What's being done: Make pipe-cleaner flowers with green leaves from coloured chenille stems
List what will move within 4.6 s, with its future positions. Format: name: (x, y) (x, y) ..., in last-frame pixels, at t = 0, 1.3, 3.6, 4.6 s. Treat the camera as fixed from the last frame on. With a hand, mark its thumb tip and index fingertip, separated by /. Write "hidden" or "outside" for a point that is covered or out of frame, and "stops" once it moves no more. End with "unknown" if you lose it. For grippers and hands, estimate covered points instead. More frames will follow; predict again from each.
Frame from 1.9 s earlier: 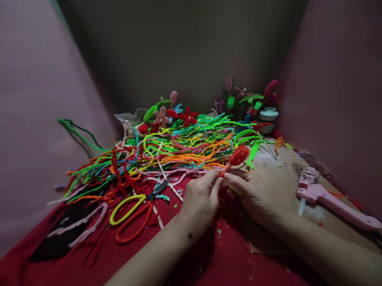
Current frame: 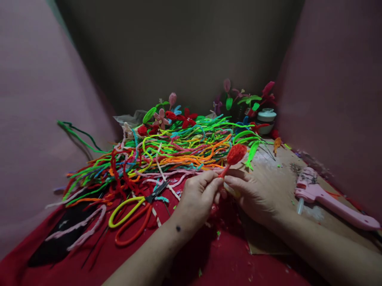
red pipe-cleaner tulip with stem: (235, 156) (237, 156) (310, 175) (236, 156)
left hand: (224, 179)/(225, 195) (226, 179)/(224, 191) (272, 179)/(264, 123) (212, 181)/(219, 183)

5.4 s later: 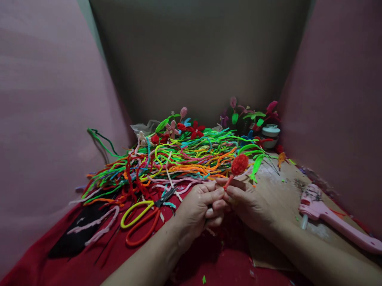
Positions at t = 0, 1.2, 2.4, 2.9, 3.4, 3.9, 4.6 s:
left hand: (226, 189)/(230, 191) (224, 189)/(225, 201) (225, 196)/(227, 198) (224, 187)/(221, 203) (223, 189)/(225, 199) (219, 195)/(221, 197) (223, 189)/(223, 202)
right hand: (226, 190)/(220, 185) (225, 188)/(218, 186) (226, 187)/(223, 183) (225, 188)/(218, 181) (225, 188)/(220, 183) (224, 188)/(224, 192) (224, 190)/(219, 187)

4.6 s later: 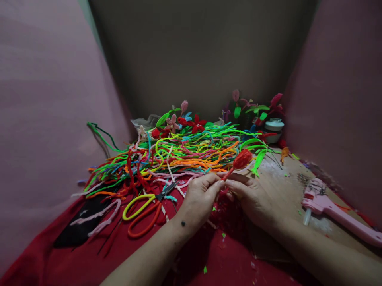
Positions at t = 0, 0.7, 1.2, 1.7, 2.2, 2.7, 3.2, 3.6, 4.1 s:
left hand: (224, 182)/(224, 195) (228, 182)/(228, 192) (226, 184)/(230, 190) (229, 183)/(233, 187) (221, 192)/(225, 195) (230, 186)/(231, 196) (225, 195)/(229, 195) (228, 187)/(229, 202) (230, 186)/(229, 198)

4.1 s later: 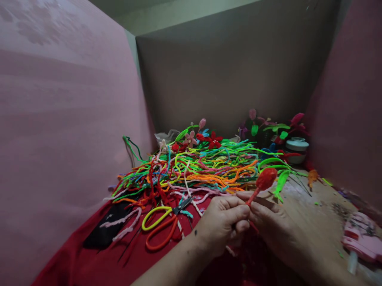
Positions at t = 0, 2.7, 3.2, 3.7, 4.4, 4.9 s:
left hand: (253, 208)/(252, 220) (247, 206)/(252, 222) (249, 207)/(252, 219) (243, 209)/(248, 211) (245, 204)/(246, 219) (249, 205)/(252, 207)
right hand: (249, 205)/(240, 198) (248, 203)/(244, 205) (248, 204)/(244, 202) (248, 201)/(242, 199) (247, 205)/(240, 201) (248, 206)/(242, 205)

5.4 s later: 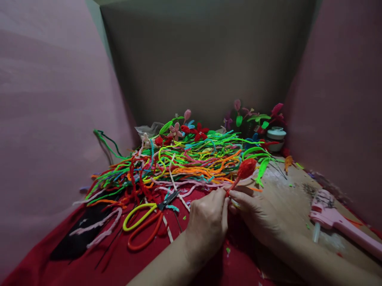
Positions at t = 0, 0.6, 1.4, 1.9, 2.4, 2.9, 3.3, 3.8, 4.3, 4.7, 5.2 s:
red pipe-cleaner tulip with stem: (245, 171) (242, 169) (242, 168) (243, 166) (244, 168) (241, 167) (239, 167) (244, 169) (239, 165) (240, 168) (241, 169)
left hand: (229, 201)/(233, 202) (232, 194)/(231, 200) (231, 193)/(228, 206) (231, 194)/(232, 202) (228, 198)/(231, 194) (226, 195)/(231, 199) (229, 192)/(228, 201) (227, 201)/(231, 203) (230, 193)/(229, 204) (230, 192)/(230, 202) (231, 192)/(232, 204)

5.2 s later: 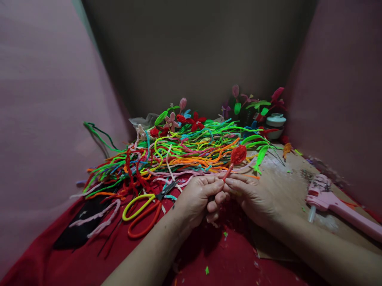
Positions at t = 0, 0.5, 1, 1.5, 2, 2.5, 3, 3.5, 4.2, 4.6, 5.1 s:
red pipe-cleaner tulip with stem: (238, 156) (239, 156) (242, 159) (239, 156) (240, 155) (241, 153) (244, 156) (239, 153) (244, 158) (246, 158) (241, 156)
left hand: (227, 180)/(229, 192) (224, 187)/(223, 181) (220, 185)/(226, 185) (226, 181)/(224, 188) (226, 181)/(225, 186) (227, 182)/(230, 186) (227, 185)/(234, 189) (225, 182)/(227, 191) (230, 184)/(231, 192) (226, 186)/(233, 188) (228, 182)/(224, 190)
right hand: (225, 182)/(220, 179) (226, 179)/(225, 178) (225, 181)/(225, 181) (225, 181)/(221, 182) (226, 182)/(228, 186) (228, 184)/(225, 177) (228, 182)/(229, 177) (227, 183)/(227, 179) (229, 183)/(226, 179) (226, 181)/(229, 179) (225, 183)/(226, 184)

